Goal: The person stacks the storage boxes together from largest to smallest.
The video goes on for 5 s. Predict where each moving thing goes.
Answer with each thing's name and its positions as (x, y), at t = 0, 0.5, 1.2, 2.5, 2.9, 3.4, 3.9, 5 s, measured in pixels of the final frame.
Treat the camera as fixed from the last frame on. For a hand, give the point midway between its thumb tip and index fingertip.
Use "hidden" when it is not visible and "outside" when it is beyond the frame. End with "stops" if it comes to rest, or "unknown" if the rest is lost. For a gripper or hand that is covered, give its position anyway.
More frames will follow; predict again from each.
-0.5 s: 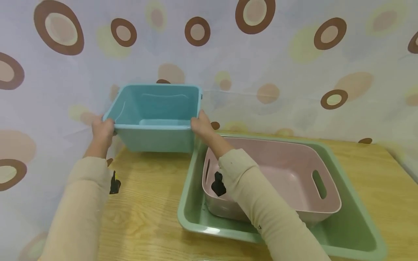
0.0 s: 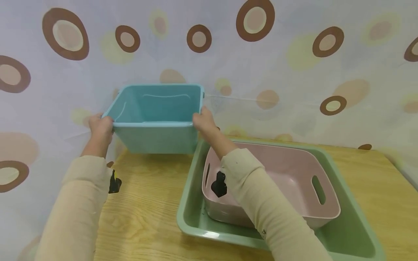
blue plastic storage box: (157, 119) (155, 114) (156, 106) (185, 101) (193, 99) (199, 103) (204, 105) (224, 112)
left hand: (121, 120) (119, 113) (117, 107) (144, 98) (149, 91) (153, 91) (158, 93) (175, 99)
right hand: (204, 112) (200, 108) (204, 99) (238, 96) (247, 92) (253, 94) (262, 94) (281, 100)

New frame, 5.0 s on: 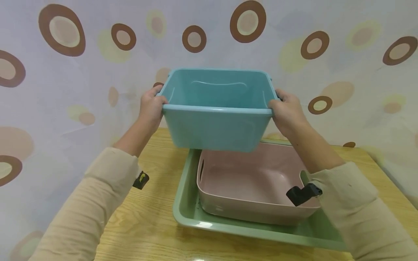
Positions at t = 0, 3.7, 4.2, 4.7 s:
blue plastic storage box: (218, 109) (265, 136) (268, 139) (271, 143)
left hand: (171, 96) (211, 118) (213, 122) (215, 125)
right hand: (272, 99) (331, 133) (338, 135) (342, 140)

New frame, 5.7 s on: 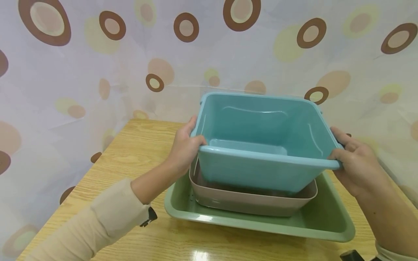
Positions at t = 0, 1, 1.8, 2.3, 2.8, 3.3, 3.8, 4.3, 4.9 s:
blue plastic storage box: (261, 144) (259, 149) (257, 152) (256, 154) (255, 155) (254, 157) stops
right hand: (330, 142) (323, 149) (318, 155) (317, 158) unknown

